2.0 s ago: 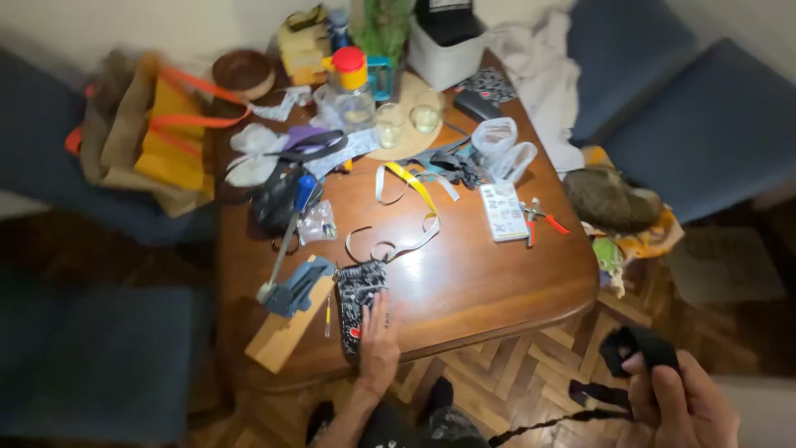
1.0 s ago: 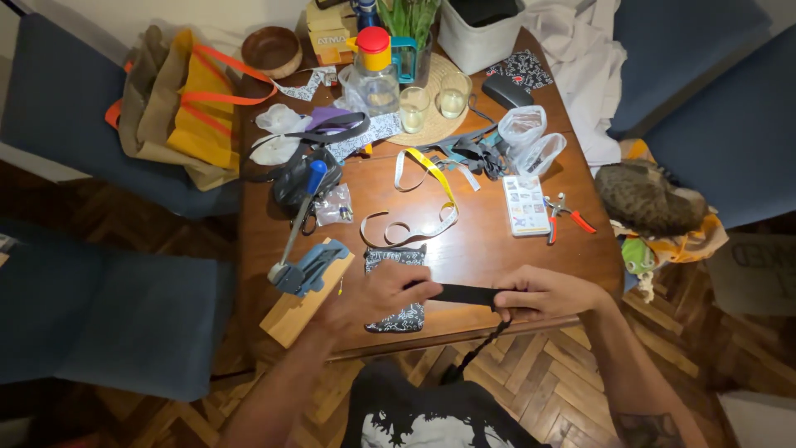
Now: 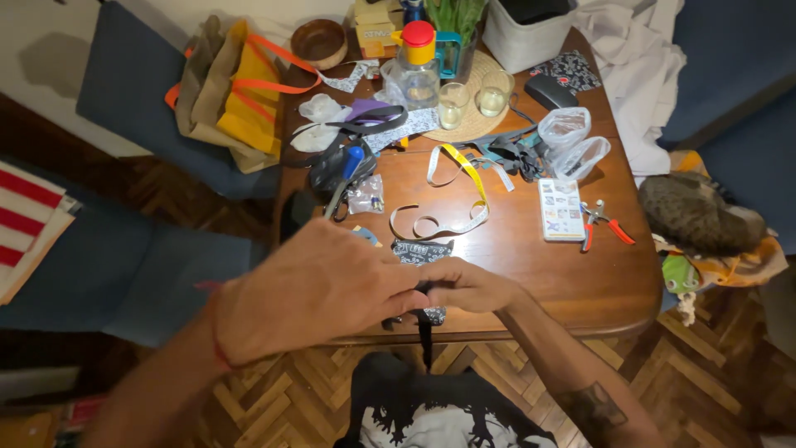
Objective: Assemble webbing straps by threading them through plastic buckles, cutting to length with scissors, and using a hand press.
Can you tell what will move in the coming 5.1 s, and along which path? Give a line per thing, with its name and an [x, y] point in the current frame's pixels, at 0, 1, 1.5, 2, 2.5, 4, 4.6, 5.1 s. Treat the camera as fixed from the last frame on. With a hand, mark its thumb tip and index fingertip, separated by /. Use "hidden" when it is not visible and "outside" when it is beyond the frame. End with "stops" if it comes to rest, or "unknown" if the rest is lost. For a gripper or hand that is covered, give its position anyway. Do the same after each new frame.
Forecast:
black webbing strap: [423, 305] [332, 289] [319, 273] [351, 289] [380, 300] [440, 349] [438, 337] [450, 262]
left hand: [425, 300]/[416, 277] [257, 252]/[172, 273] [176, 228]/[136, 256] [204, 263]/[191, 287] [209, 280]/[194, 308] [431, 352]/[438, 349] [424, 336]/[429, 338] [447, 269]/[444, 268]
right hand: [427, 299]/[399, 296] [416, 323]/[425, 326] [472, 318]/[475, 332] [507, 310]/[512, 326] [554, 296]/[563, 317] [431, 354]/[435, 353] [439, 342]/[447, 343] [464, 254]/[469, 248]

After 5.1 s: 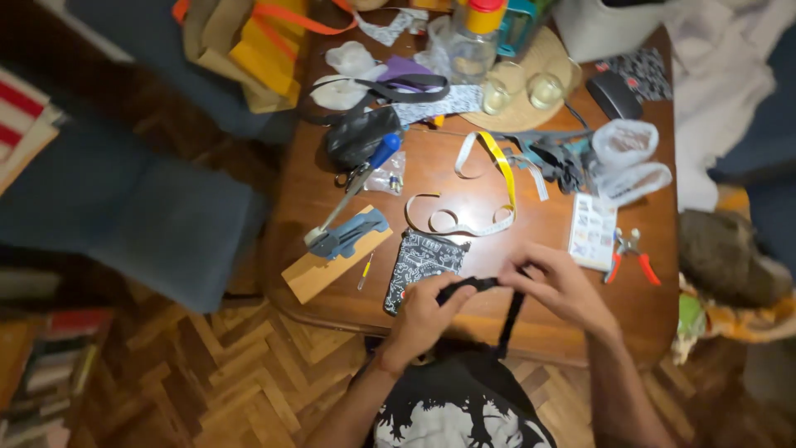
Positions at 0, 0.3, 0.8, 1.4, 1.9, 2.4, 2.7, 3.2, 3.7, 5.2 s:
black webbing strap: [479, 284] [442, 285] [451, 294] [434, 259] [455, 269] [492, 255] [497, 255] [521, 251] [533, 258] [522, 282]
black-handled scissors: hidden hidden hidden [410, 139] [532, 340] [511, 385] [507, 371] [592, 343] [545, 349] [549, 328]
left hand: [473, 290]/[468, 285] [458, 292]/[454, 304] [453, 299]/[449, 311] [436, 268]/[441, 277] [450, 260]/[445, 258] [479, 259]/[487, 249] [497, 257]/[508, 251] [527, 248]/[546, 238] [536, 265]/[506, 262] [522, 296]/[504, 286]
right hand: [498, 282]/[504, 275] [406, 195]/[390, 193] [362, 176]/[334, 171] [410, 148]/[409, 132] [579, 350]/[561, 343] [545, 414]/[527, 405] [561, 415]/[530, 377] [593, 378]/[570, 386] [557, 391]/[524, 389] [563, 379]/[535, 382]

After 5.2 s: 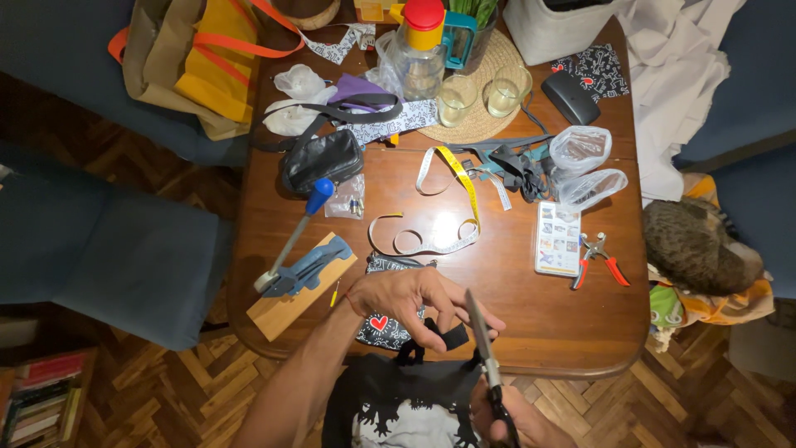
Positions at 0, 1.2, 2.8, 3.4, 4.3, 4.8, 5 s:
black webbing strap: [445, 336] [237, 191] [508, 303] [495, 303] [459, 301] [434, 360] [427, 328]
long tangled length of dark webbing: hidden [510, 351] outside [678, 172] [549, 196] [545, 203] [549, 193]
black-handled scissors: [490, 367] [615, 389] hidden hidden [613, 131] [560, 182] [508, 241]
left hand: [445, 352]/[427, 342] [37, 157]/[55, 26] [731, 293]/[713, 283] [658, 53]/[662, 44] [465, 329]/[471, 311] [447, 372]/[430, 384] [430, 316]/[432, 323]
right hand: [499, 427]/[481, 423] [582, 404]/[585, 404] outside unknown

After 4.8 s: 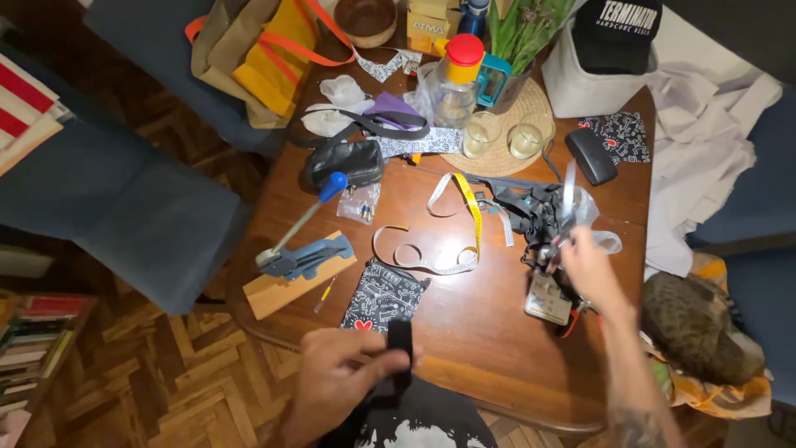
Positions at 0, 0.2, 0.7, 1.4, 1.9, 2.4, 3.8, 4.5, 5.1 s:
black webbing strap: [398, 346] [403, 325] [488, 387] [460, 346] [387, 355] [216, 411] [433, 370] [512, 357] [502, 345]
black-handled scissors: [563, 224] [504, 272] [500, 287] stops
left hand: [407, 359]/[390, 368] [407, 313]/[409, 322] [498, 399]/[489, 393] [465, 363]/[455, 350] [386, 361]/[377, 355] [205, 386]/[199, 380] [307, 442]/outside [350, 407]/[352, 384] [330, 388]/[325, 374]
right hand: [563, 242]/[561, 242] [507, 284]/[516, 279] [497, 298]/[514, 304] [482, 316]/[460, 319] [391, 354]/[394, 351] [232, 400]/[230, 396] [571, 283]/[574, 285] [700, 313]/[702, 318] [704, 305]/[704, 303]

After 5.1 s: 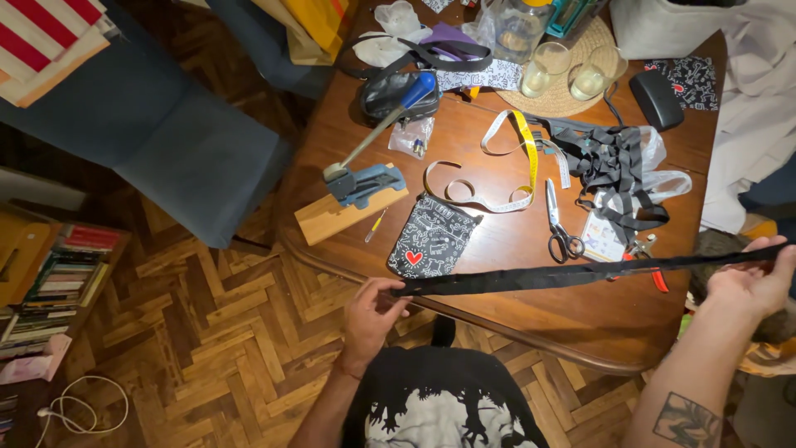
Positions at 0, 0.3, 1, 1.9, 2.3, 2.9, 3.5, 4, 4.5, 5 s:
black webbing strap: [578, 273] [572, 274] [549, 287] [485, 308] [529, 274] [501, 276] [486, 268] [472, 241] [477, 249] [501, 264]
left hand: [409, 301]/[405, 287] [394, 293]/[404, 277] [400, 313]/[395, 336] [435, 316]/[424, 339] [353, 311]/[346, 331] [489, 283]/[472, 274] [442, 218]/[434, 200] [455, 228]/[451, 203] [464, 213]/[468, 211] [421, 204]/[425, 217]
right hand: [792, 245]/[789, 244] [774, 248]/[769, 246] [705, 250]/[706, 257] [542, 286]/[556, 306] [710, 222]/[703, 241] [466, 293]/[462, 279] [474, 231]/[473, 238] [453, 216]/[460, 214] [465, 220]/[471, 218] [498, 218]/[492, 215]

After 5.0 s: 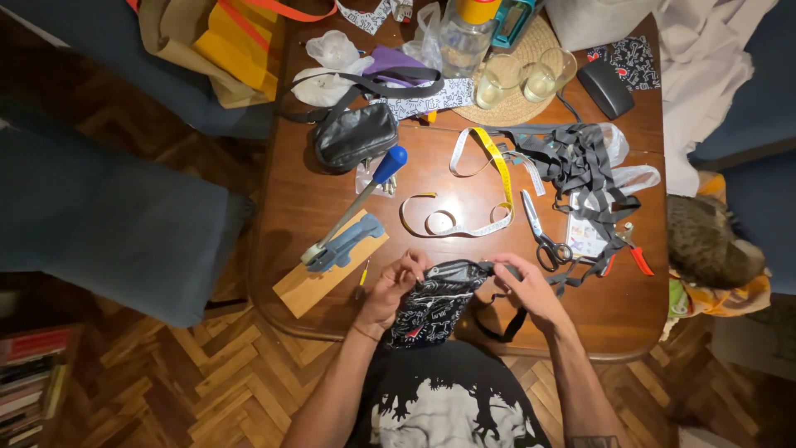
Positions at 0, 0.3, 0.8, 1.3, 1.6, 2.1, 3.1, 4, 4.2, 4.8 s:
black webbing strap: [507, 311] [499, 306] [490, 298] [508, 298] [508, 297] [521, 284] [500, 282] [496, 297] [487, 301] [471, 295]
black and white patterned pouch with red heart: [435, 304] [442, 306] [445, 256] [466, 300] [451, 345] [499, 265] [458, 241] [430, 275] [425, 275] [421, 278]
left hand: [414, 269]/[420, 279] [399, 252]/[409, 266] [457, 270]/[455, 262] [482, 298]/[483, 279] [490, 304]/[494, 298] [478, 274]/[484, 268] [484, 282]/[477, 278] [471, 290]/[462, 273] [472, 293]/[465, 277] [447, 278]/[440, 273]
right hand: [494, 263]/[486, 259] [475, 282]/[479, 277] [458, 294]/[462, 258] [479, 306]/[475, 289] [475, 311]/[491, 290] [521, 261]/[518, 280] [493, 281]/[500, 273] [473, 294]/[476, 285] [465, 300]/[471, 280] [463, 302]/[467, 281]

